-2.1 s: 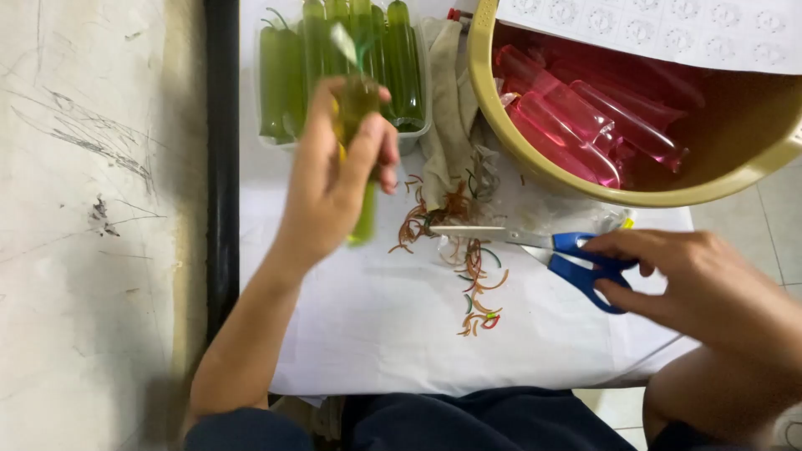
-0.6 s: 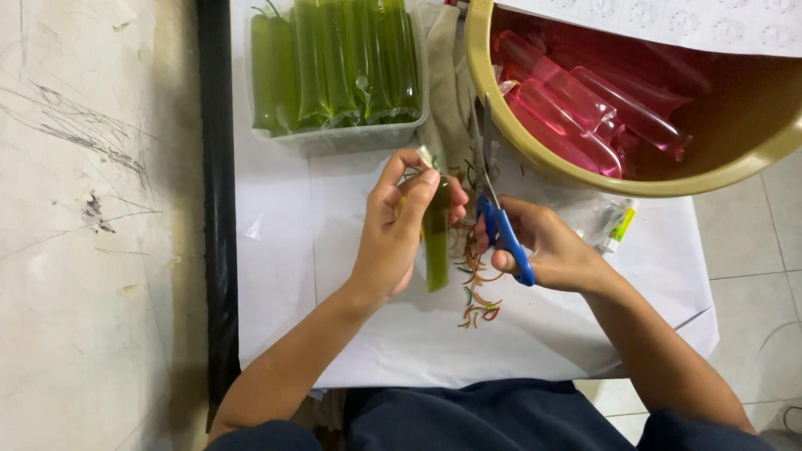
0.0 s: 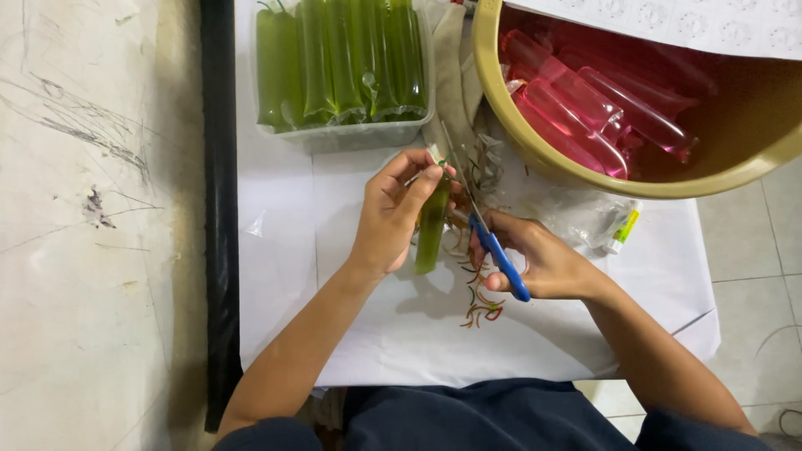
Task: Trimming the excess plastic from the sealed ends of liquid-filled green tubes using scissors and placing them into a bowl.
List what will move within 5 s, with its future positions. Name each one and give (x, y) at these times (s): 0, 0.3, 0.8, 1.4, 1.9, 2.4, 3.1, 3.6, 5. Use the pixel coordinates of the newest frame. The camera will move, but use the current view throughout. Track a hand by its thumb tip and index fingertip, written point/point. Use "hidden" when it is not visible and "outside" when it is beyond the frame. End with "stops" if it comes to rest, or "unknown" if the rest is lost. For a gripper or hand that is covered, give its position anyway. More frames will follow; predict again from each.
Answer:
green tube with green tie: (432, 222) (433, 225) (429, 228) (429, 229) (427, 229) (428, 229) (429, 229) (428, 226) (425, 206)
left hand: (437, 170)/(440, 167) (444, 175)/(447, 175) (445, 178)/(446, 178) (446, 182)/(449, 178) (445, 181)/(446, 179) (443, 181)/(446, 179) (444, 180)/(445, 177) (441, 177)/(440, 170) (451, 193)/(445, 186)
right hand: (479, 286)/(474, 248) (475, 286)/(482, 245) (474, 274)/(489, 244) (474, 270)/(491, 244) (475, 270)/(495, 246) (475, 268)/(499, 247) (476, 268)/(501, 249) (476, 269)/(494, 245) (469, 277)/(499, 240)

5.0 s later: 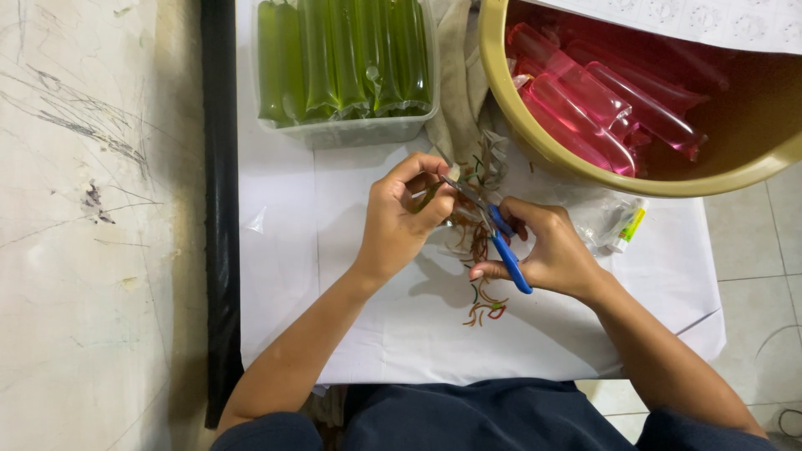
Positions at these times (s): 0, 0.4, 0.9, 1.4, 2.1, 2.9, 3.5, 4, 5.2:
blue-handled scissors: (490, 218) (491, 217) (491, 216) (491, 216) (491, 219) (518, 203) (731, 85) (655, 83) (496, 207)
green tube with green tie: (429, 203) (428, 203) (428, 203) (427, 203) (431, 210) (462, 229) (641, 92) (611, 117) (639, 141)
left hand: (455, 189)/(449, 182) (454, 192)/(448, 186) (455, 192)/(450, 185) (454, 191)/(450, 187) (452, 191)/(447, 185) (442, 173)/(446, 174) (404, 155)/(401, 145) (384, 146)/(375, 140) (365, 115)/(359, 78)
right hand: (472, 275)/(502, 238) (472, 268)/(509, 237) (470, 268)/(511, 241) (471, 267)/(513, 241) (471, 276)/(507, 240) (467, 274)/(478, 232) (654, 141)/(708, 99) (628, 137)/(675, 108) (486, 266)/(486, 227)

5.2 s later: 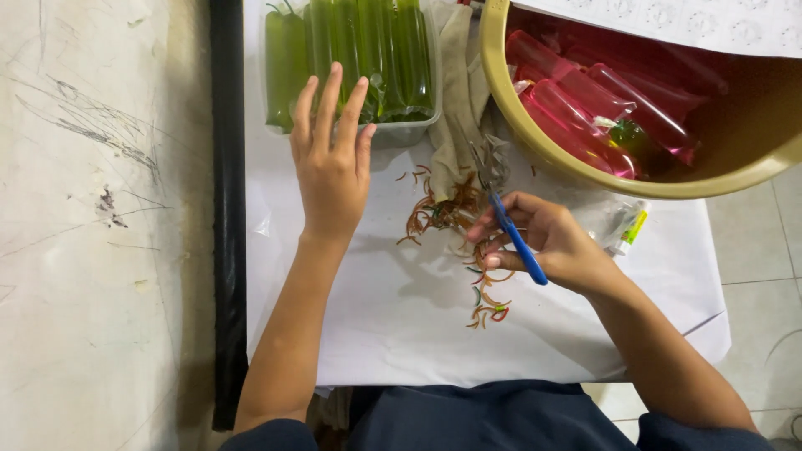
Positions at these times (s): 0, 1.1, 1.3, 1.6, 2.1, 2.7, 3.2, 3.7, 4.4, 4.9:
blue-handled scissors: (497, 208) (588, 203) (568, 209) (571, 228) (606, 213) (599, 216) (587, 198) (550, 179) (539, 171) (499, 196)
green tube with orange tie: (373, 44) (373, 44) (373, 44) (373, 44) (373, 44) (373, 44) (373, 44) (401, 44) (447, 44) (433, 205)
white printed label sheet: (677, 16) hidden hidden hidden (116, 295) (295, 285) stops
right hand: (488, 266)/(488, 228) (584, 281)/(537, 252) (564, 286)/(524, 260) (582, 310)/(530, 274) (597, 298)/(552, 258) (587, 299)/(546, 258) (558, 274)/(540, 239) (521, 260)/(513, 222) (511, 247)/(498, 216) (480, 254)/(471, 227)

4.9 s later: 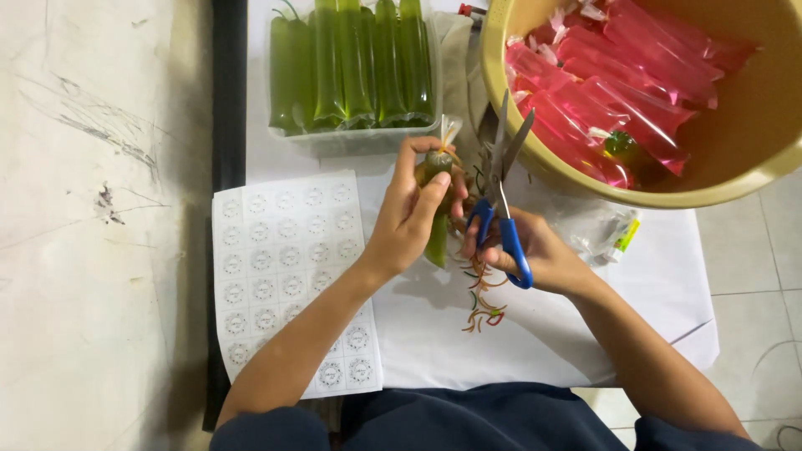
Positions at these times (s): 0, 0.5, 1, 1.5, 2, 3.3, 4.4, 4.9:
blue-handled scissors: (500, 200) (499, 205) (497, 207) (495, 209) (495, 210) (490, 234) (492, 227) (492, 227)
green tube with orange tie: (437, 207) (441, 217) (439, 224) (443, 223) (438, 224) (432, 234) stops
left hand: (444, 175)/(448, 152) (442, 174)/(447, 169) (446, 179)/(451, 172) (451, 184)/(454, 178) (449, 186)/(440, 174) (459, 197)/(450, 190) (455, 197)/(445, 194) (453, 197)/(443, 194)
right hand: (480, 257)/(472, 231) (477, 262)/(473, 237) (476, 264)/(472, 239) (475, 265)/(471, 240) (474, 266)/(468, 242) (474, 284)/(488, 251) (474, 280)/(502, 251) (475, 279)/(503, 250)

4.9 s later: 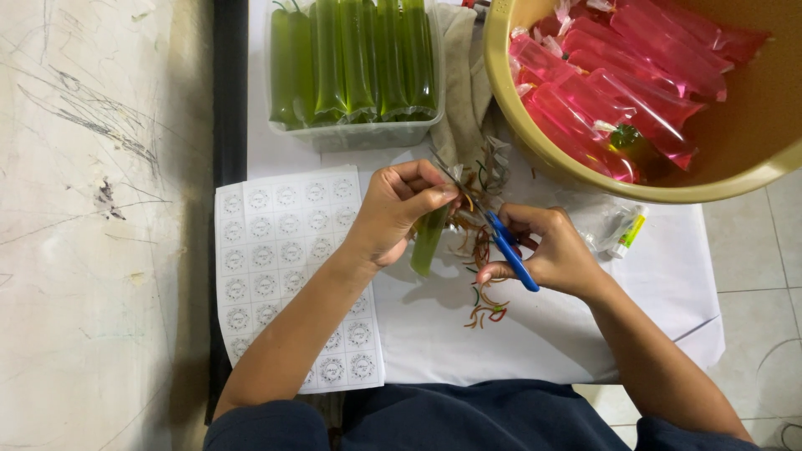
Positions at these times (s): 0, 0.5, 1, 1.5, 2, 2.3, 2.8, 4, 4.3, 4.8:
blue-handled scissors: (494, 223) (496, 227) (488, 232) (489, 229) (489, 228) (488, 225) (488, 221) (511, 207) (506, 205) (575, 187)
green tube with orange tie: (430, 232) (436, 222) (438, 226) (441, 228) (441, 227) (441, 227) (441, 226) (455, 228) (452, 219) (486, 194)
left hand: (454, 193)/(444, 190) (445, 177)/(429, 177) (457, 185)/(439, 183) (463, 191)/(451, 183) (467, 193)/(456, 184) (467, 195)/(456, 185) (465, 195)/(453, 184) (458, 190)/(441, 190) (441, 174)/(427, 181) (417, 158)/(415, 150)
right hand: (477, 276)/(504, 247) (478, 285)/(480, 250) (467, 292)/(479, 251) (468, 283)/(483, 246) (465, 280)/(484, 247) (463, 276)/(488, 244) (464, 277)/(496, 243) (463, 275)/(472, 234) (462, 274)/(471, 236) (504, 253)/(528, 211)

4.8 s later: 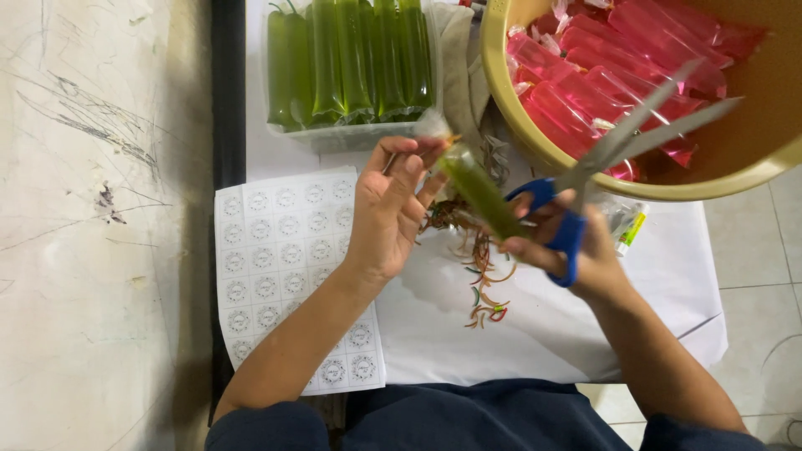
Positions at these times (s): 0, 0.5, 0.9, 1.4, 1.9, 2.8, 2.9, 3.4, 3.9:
blue-handled scissors: (574, 185) (772, 89) (714, 51) (693, 97) (582, 150) (493, 209) (491, 210) (489, 220) (492, 223)
green tube with orange tie: (482, 194) (699, 48) (643, 76) stops
green tube with orange tie: (353, 58) (353, 58) (353, 58) (353, 58) (358, 45) (443, 196) (445, 196) (448, 207) (455, 209)
left hand: (414, 159)/(412, 150) (372, 141)/(353, 131) (371, 75)/(350, 44) (380, 45)/(330, 16) (395, 41)/outside (442, 156)/(457, 137) (443, 158)/(456, 141) (438, 156)/(445, 154) (465, 170)/(465, 165)
right hand: (503, 253)/(527, 210) (700, 100)/(742, 79) (663, 94)/(727, 61) (620, 154)/(662, 119) (540, 227)/(537, 193) (470, 261)/(469, 232) (469, 263)/(467, 234) (468, 270)/(469, 236) (469, 271)/(479, 230)

